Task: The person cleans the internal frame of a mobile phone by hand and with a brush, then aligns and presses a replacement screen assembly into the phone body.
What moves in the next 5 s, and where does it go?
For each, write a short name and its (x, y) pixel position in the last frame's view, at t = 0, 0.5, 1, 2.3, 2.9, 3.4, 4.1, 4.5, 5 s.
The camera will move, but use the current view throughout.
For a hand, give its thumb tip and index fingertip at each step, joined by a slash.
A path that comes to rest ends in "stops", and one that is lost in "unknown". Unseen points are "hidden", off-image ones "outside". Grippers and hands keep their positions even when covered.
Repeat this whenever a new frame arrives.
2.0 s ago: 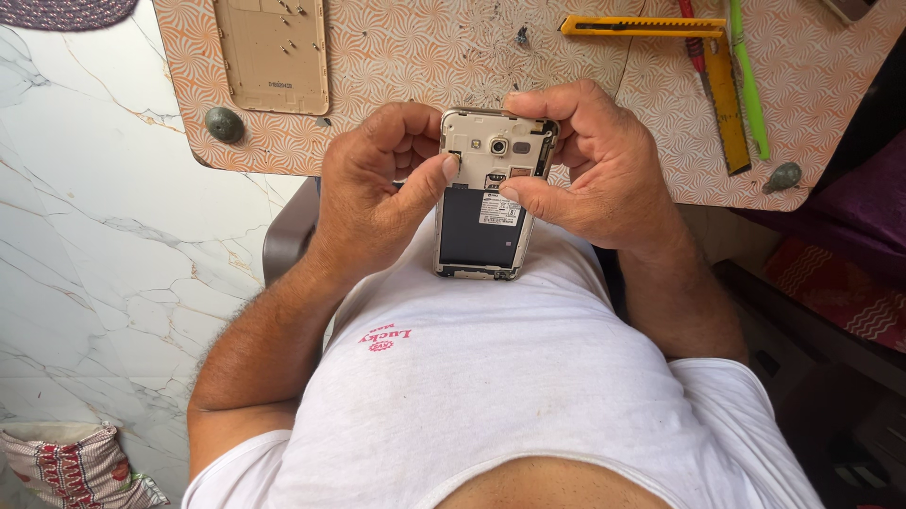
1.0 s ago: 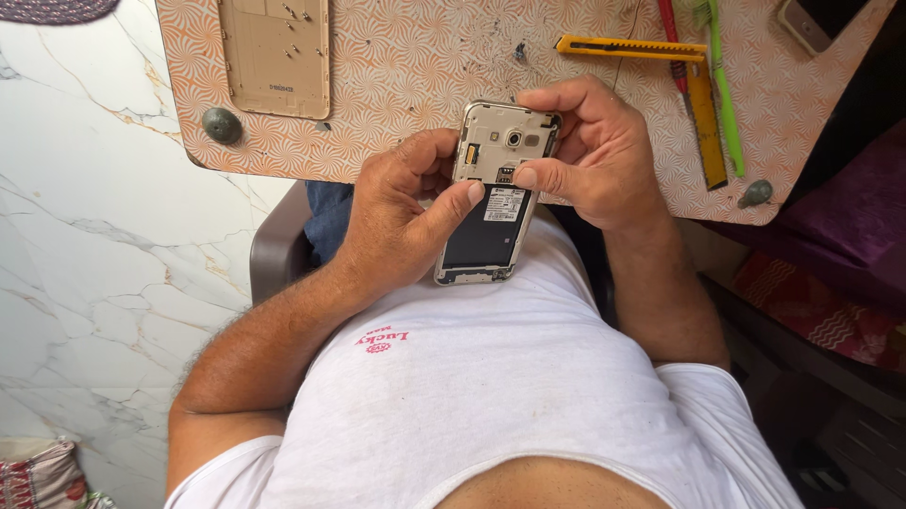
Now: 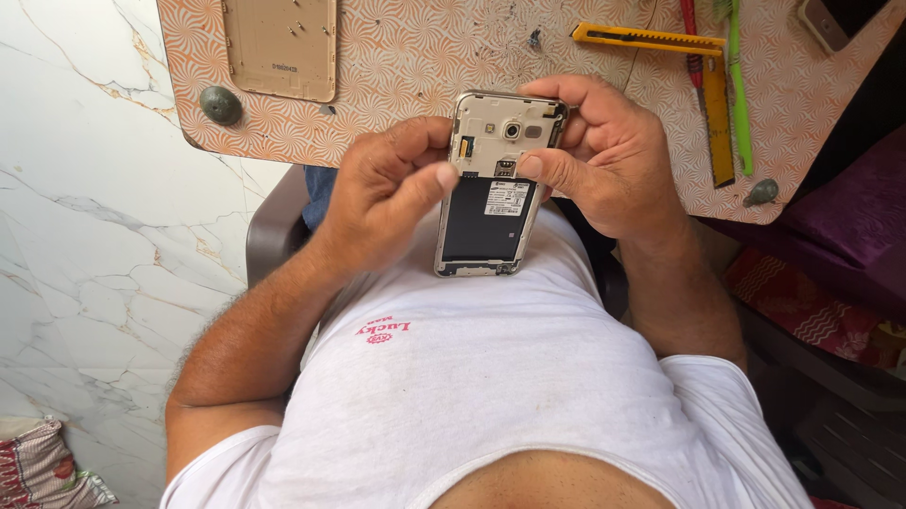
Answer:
gold smartphone with open back: (495, 184) (492, 187) (490, 189) (489, 192) (496, 190) (504, 52) (531, 28) (556, 13) (540, 9)
left hand: (451, 168)/(474, 148) (452, 166)/(459, 163) (445, 158)/(455, 143) (449, 151)/(453, 152) (431, 143)/(463, 131) (481, 67)/(473, 27) (517, 34)/outside (522, 68)/outside (514, 64)/outside
right hand: (528, 160)/(528, 93) (518, 168)/(523, 99) (513, 169)/(519, 102) (510, 176)/(520, 106) (523, 167)/(525, 99) (537, 133)/outside (546, 130)/(543, 28) (560, 118)/(562, 33) (579, 104)/(563, 31)

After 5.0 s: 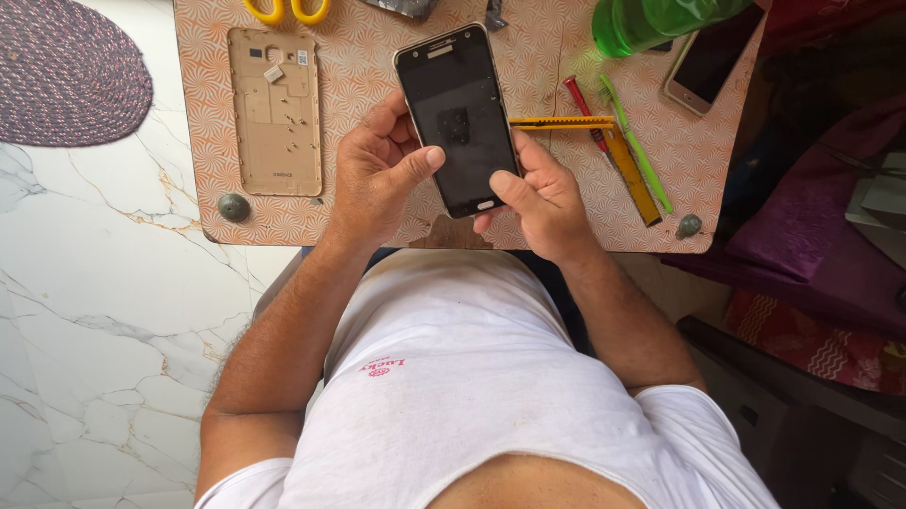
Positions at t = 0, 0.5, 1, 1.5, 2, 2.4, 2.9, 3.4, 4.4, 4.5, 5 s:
gold smartphone with open back: (459, 120) (452, 125) (448, 119) (449, 120) (385, 132) (358, 129) (380, 134) (377, 125) (435, 119) stops
yellow utility knife: (561, 123) (561, 123) (561, 123) (561, 123) (561, 123) (530, 128) (551, 141) (549, 135) (565, 143) stops
left hand: (443, 156)/(431, 86) (432, 146)/(420, 91) (433, 144)/(418, 88) (430, 140)/(422, 88) (416, 150)/(406, 95) (380, 142)/(386, 96) (365, 123)/(405, 106) (351, 110)/(402, 99) (419, 129)/(404, 75) (418, 132)/(401, 76) (417, 133)/(397, 91)
right hand: (500, 177)/(482, 132) (496, 203)/(477, 137) (495, 183)/(473, 145) (503, 169)/(476, 154) (421, 238)/(423, 187) (550, 145)/(544, 119) (542, 165)/(557, 130) (550, 160)/(564, 153) (457, 199)/(464, 174) (472, 196)/(466, 172) (487, 177)/(475, 166)

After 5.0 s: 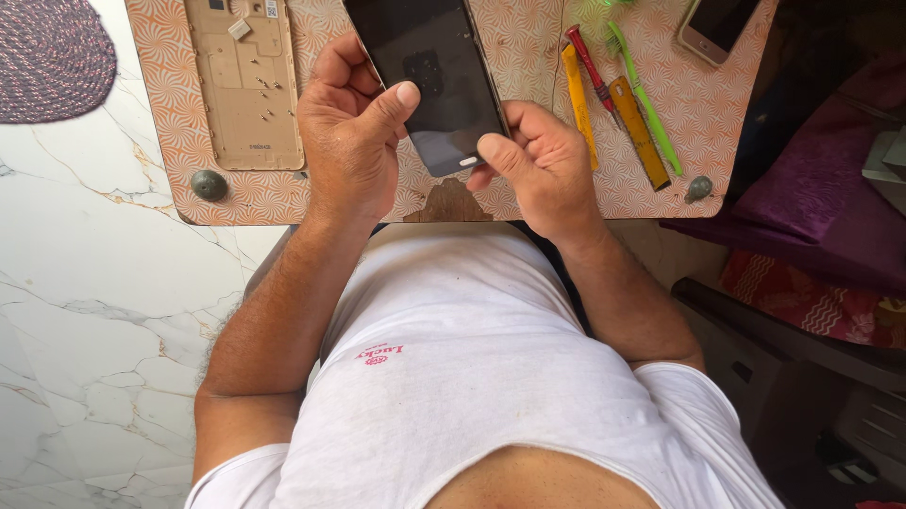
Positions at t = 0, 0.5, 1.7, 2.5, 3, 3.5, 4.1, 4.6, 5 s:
gold smartphone with open back: (428, 73) (405, 88) (436, 62) (392, 90) (393, 100) (400, 103) (396, 105) (428, 175) (416, 139)
left hand: (409, 89)/(384, 38) (415, 88)/(434, 25) (426, 107)/(379, 20) (392, 116)/(412, 37) (310, 84)/(419, 45) (302, 87)/(427, 56) (316, 93)/(427, 51) (419, 134)/(441, 104) (413, 137)/(445, 105)
right hand: (489, 139)/(476, 127) (488, 139)/(463, 132) (493, 135)/(482, 121) (447, 179)/(465, 148) (458, 151)/(479, 124) (487, 133)/(494, 123) (484, 125)/(499, 115) (275, 96)/(253, 83) (243, 19)/(241, 20)

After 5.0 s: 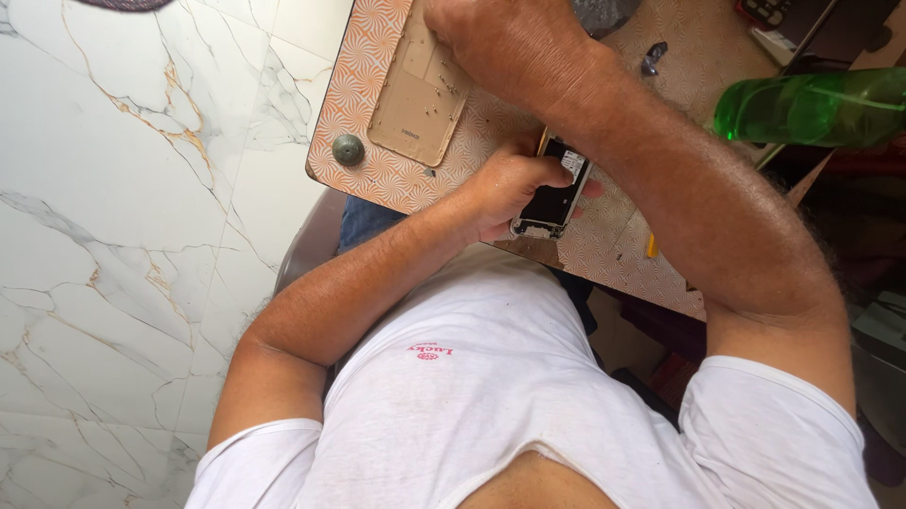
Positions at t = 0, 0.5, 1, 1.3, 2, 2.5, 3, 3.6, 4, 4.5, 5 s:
gold smartphone with open back: (558, 177) (554, 187) (566, 183) (561, 200) (584, 166) (586, 172) (590, 176) (581, 171) stops
small beige connector cover: hidden hidden hidden hidden (631, 138) (620, 161) (611, 160) (636, 151) (631, 154) (589, 145) (581, 143)
left hand: (566, 176)/(588, 158) (569, 175)/(588, 161) (577, 172)/(591, 146) (579, 174)/(590, 156) (579, 173)/(597, 163) (568, 180)/(587, 109) stops
right hand: (461, 23)/(461, 23) (457, 43)/(451, 40) unknown

